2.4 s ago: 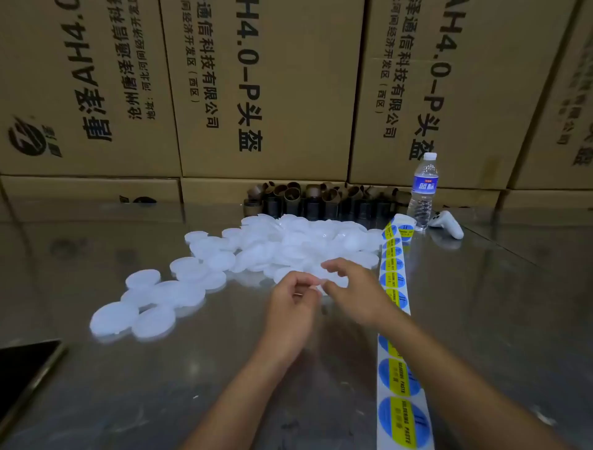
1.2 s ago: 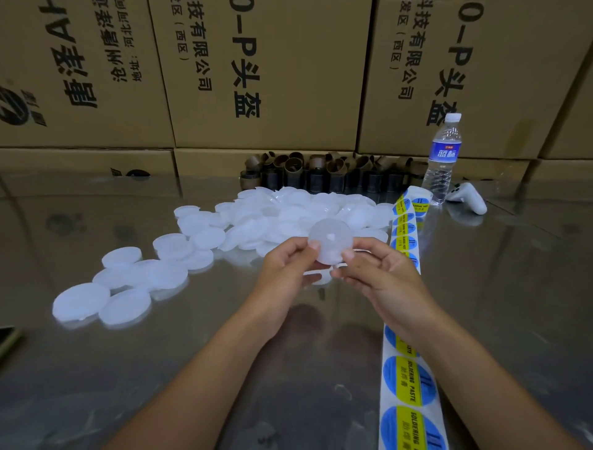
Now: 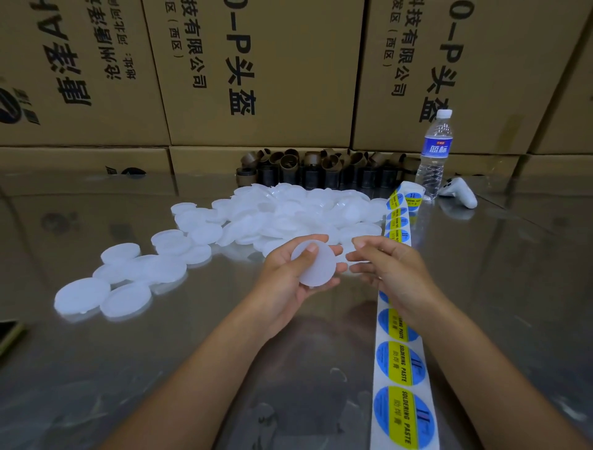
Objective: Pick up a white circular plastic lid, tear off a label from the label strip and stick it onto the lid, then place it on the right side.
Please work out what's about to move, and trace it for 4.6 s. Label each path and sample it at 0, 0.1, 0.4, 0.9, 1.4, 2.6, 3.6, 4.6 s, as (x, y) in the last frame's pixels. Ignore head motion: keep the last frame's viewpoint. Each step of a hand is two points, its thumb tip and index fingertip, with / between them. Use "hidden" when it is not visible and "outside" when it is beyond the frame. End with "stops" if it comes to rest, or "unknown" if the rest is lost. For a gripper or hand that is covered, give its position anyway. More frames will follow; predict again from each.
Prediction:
white round plastic lid: (314, 263) (313, 263) (310, 265) (306, 266) (307, 267) (309, 277) (301, 278) (325, 279)
label strip with white backing: (398, 329) (398, 329) (398, 329) (374, 323) (374, 314) (339, 306) (332, 306) (334, 333)
round blue and yellow label: (404, 418) (404, 418) (404, 418) (374, 357) (373, 334) (340, 270) (326, 270) (349, 220)
round blue and yellow label: (400, 363) (400, 363) (400, 363) (373, 322) (373, 293) (339, 237) (327, 235) hidden
round blue and yellow label: (397, 325) (397, 325) (397, 325) (373, 290) (374, 265) hidden hidden hidden
left hand: (316, 244)/(328, 240) (314, 243)/(327, 241) (313, 245)/(325, 240) (310, 246)/(321, 237) (315, 248)/(323, 242) (329, 250)/(336, 259) (318, 247)/(324, 257) (314, 239)/(341, 259)
right hand: (353, 244)/(349, 243) (364, 255)/(360, 251) (394, 320)/(419, 308) (359, 305)/(369, 293) (368, 265)/(378, 241) (336, 270)/(338, 247) (335, 260)/(334, 258) (365, 233)/(358, 219)

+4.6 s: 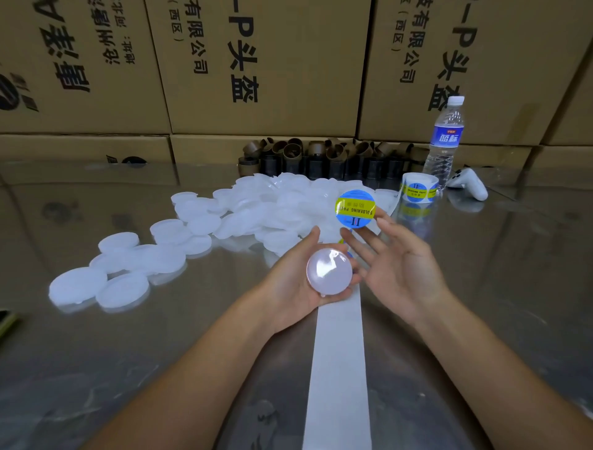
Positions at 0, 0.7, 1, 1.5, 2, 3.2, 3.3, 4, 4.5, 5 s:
white round plastic lid: (329, 271) (329, 274) (330, 274) (332, 276) (332, 275) (332, 276) (332, 277) (333, 273) (333, 262) (332, 252)
round blue and yellow label: (356, 209) (333, 260) (330, 270) (335, 274) (335, 275) (333, 276) (333, 277) (332, 273) (333, 262) (332, 252)
left hand: (318, 229)/(346, 251) (301, 225)/(348, 253) (302, 225)/(353, 253) (309, 224)/(354, 251) (310, 225)/(352, 256) (320, 228)/(366, 252) (322, 227)/(366, 254) (347, 278)/(357, 264) (330, 236)/(341, 253) (340, 255)/(337, 247)
right hand: (373, 223)/(365, 208) (336, 246)/(324, 239) (329, 260)/(329, 249) (330, 256)/(327, 254) (328, 257)/(328, 255) (329, 260)/(323, 256) (328, 261)/(323, 256) (343, 245)/(343, 246) (338, 245)/(336, 252) (339, 241)/(338, 245)

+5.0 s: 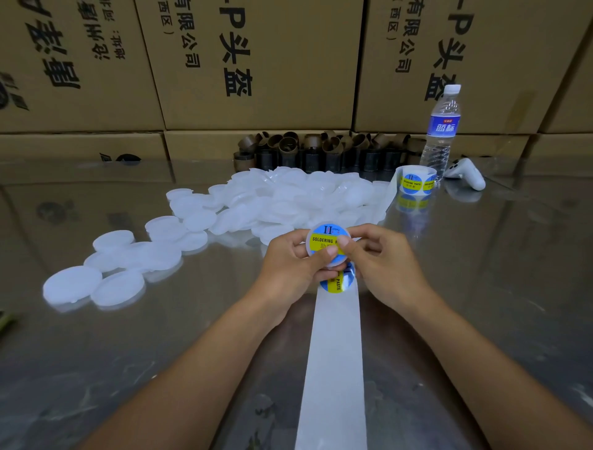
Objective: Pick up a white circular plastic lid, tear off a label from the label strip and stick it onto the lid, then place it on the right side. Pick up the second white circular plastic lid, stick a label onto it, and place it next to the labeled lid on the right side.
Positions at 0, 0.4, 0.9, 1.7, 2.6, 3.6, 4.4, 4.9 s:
white round plastic lid: (328, 244) (330, 234) (352, 220) (435, 245) stops
white round plastic lid: hidden hidden hidden (307, 252) (324, 244) (310, 242) (324, 273) (308, 257)
label strip with white backing: (336, 320) (336, 320) (336, 320) (336, 320) (336, 320) (371, 306) (354, 303) (336, 298)
round blue and yellow label: (328, 244) (330, 234) (351, 220) (435, 243) stops
round blue and yellow label: (337, 279) (337, 279) (337, 279) (337, 279) (337, 279) (369, 316) (359, 276) (340, 253)
round blue and yellow label: hidden hidden (382, 283) (382, 283) (382, 283) (371, 284) (369, 239) (354, 222)
left hand: (336, 247)/(334, 240) (336, 249)/(333, 235) (329, 229)/(344, 241) (301, 254)/(309, 240) (336, 220)/(340, 237) (313, 224)/(326, 217) (355, 266)/(358, 264) (333, 241)/(336, 239)
right hand: (336, 233)/(334, 237) (335, 235)/(339, 218) (360, 220)/(363, 207) (452, 235)/(474, 229) (330, 245)/(330, 246) (366, 255)/(391, 238) (371, 222)/(391, 215) (346, 234)/(345, 221)

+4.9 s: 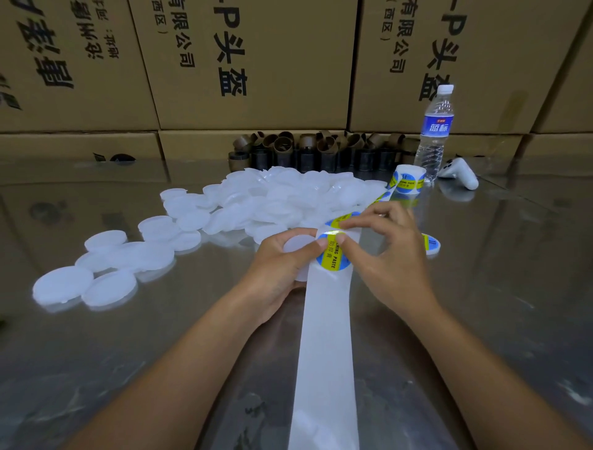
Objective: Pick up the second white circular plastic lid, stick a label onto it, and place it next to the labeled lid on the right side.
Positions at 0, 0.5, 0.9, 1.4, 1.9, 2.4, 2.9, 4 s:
white round plastic lid: (300, 256) (297, 261) (298, 264) (290, 257) (289, 254) (287, 242) (318, 254) (320, 264)
label strip with white backing: (327, 297) (324, 298) (327, 298) (313, 298) (319, 298) (375, 320) stops
round blue and yellow label: (333, 252) (330, 252) (328, 256) (322, 260) (343, 250) (362, 187) (352, 198) (323, 263)
round blue and yellow label: (345, 221) (343, 221) (339, 224) (333, 229) (326, 222) (374, 296) stops
left hand: (325, 240)/(328, 238) (317, 228)/(328, 238) (311, 233)/(324, 240) (312, 232)/(322, 240) (308, 231)/(314, 236) (282, 209)/(298, 216) (292, 207)/(333, 231) (301, 214)/(347, 244)
right hand: (338, 233)/(337, 220) (333, 237)/(333, 231) (332, 241)/(328, 235) (327, 247)/(325, 244) (354, 227)/(345, 231) (362, 217)/(371, 183) (355, 218)/(361, 182) (319, 254)/(304, 247)

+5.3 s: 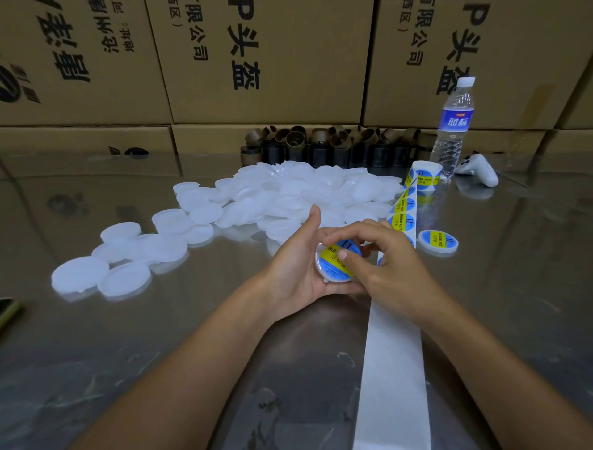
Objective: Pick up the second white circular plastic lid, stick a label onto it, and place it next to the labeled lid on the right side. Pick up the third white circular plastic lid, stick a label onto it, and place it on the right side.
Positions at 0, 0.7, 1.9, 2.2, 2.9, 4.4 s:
white round plastic lid: (337, 261) (338, 250) (346, 237) (341, 234) (483, 238) (473, 243)
white round plastic lid: hidden hidden hidden hidden (293, 236) (337, 234)
round blue and yellow label: (339, 260) (338, 250) (346, 237) (341, 234) (483, 236) (473, 241)
left hand: (319, 207)/(367, 244) (339, 227)/(362, 228) (343, 230)/(348, 233) (332, 220)/(341, 228) (287, 236)/(285, 214) (313, 209)/(334, 212)
right hand: (333, 252)/(322, 244) (344, 231)/(352, 215) (356, 221)/(348, 230) (338, 241)/(344, 220) (478, 236)/(499, 233) (353, 233)/(352, 221)

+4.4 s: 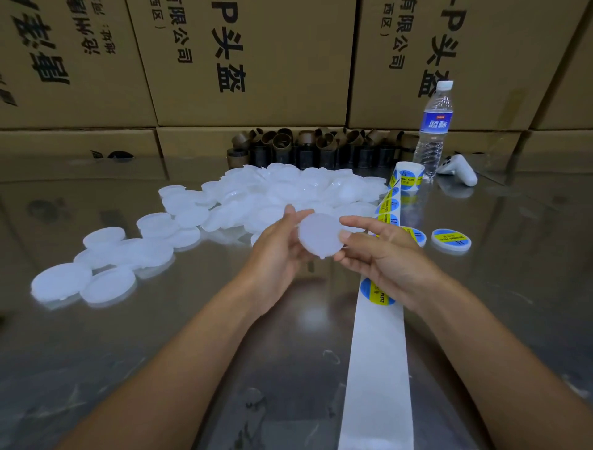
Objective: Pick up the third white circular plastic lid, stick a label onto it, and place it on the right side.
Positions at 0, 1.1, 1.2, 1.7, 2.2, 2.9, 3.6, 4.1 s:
white round plastic lid: (322, 235) (305, 247) (305, 247) (301, 253) (322, 271) (302, 256) stops
label strip with white backing: (379, 311) (378, 303) (378, 302) (370, 302) (370, 290) (335, 285) (329, 285) (328, 286)
round blue and yellow label: (377, 291) (378, 296) (377, 297) (368, 284) (373, 256) (341, 235) (339, 238) (338, 239)
left hand: (298, 210)/(319, 213) (308, 223)/(323, 216) (307, 223)/(323, 216) (310, 232)/(323, 229) (356, 260)/(357, 260) (326, 247)/(331, 233) stops
right hand: (337, 233)/(336, 221) (352, 263)/(396, 231) (347, 266)/(390, 230) (340, 252)/(381, 209) (359, 217)/(400, 206) (349, 218)/(348, 211) (343, 229)/(340, 217) (345, 229)/(339, 220)

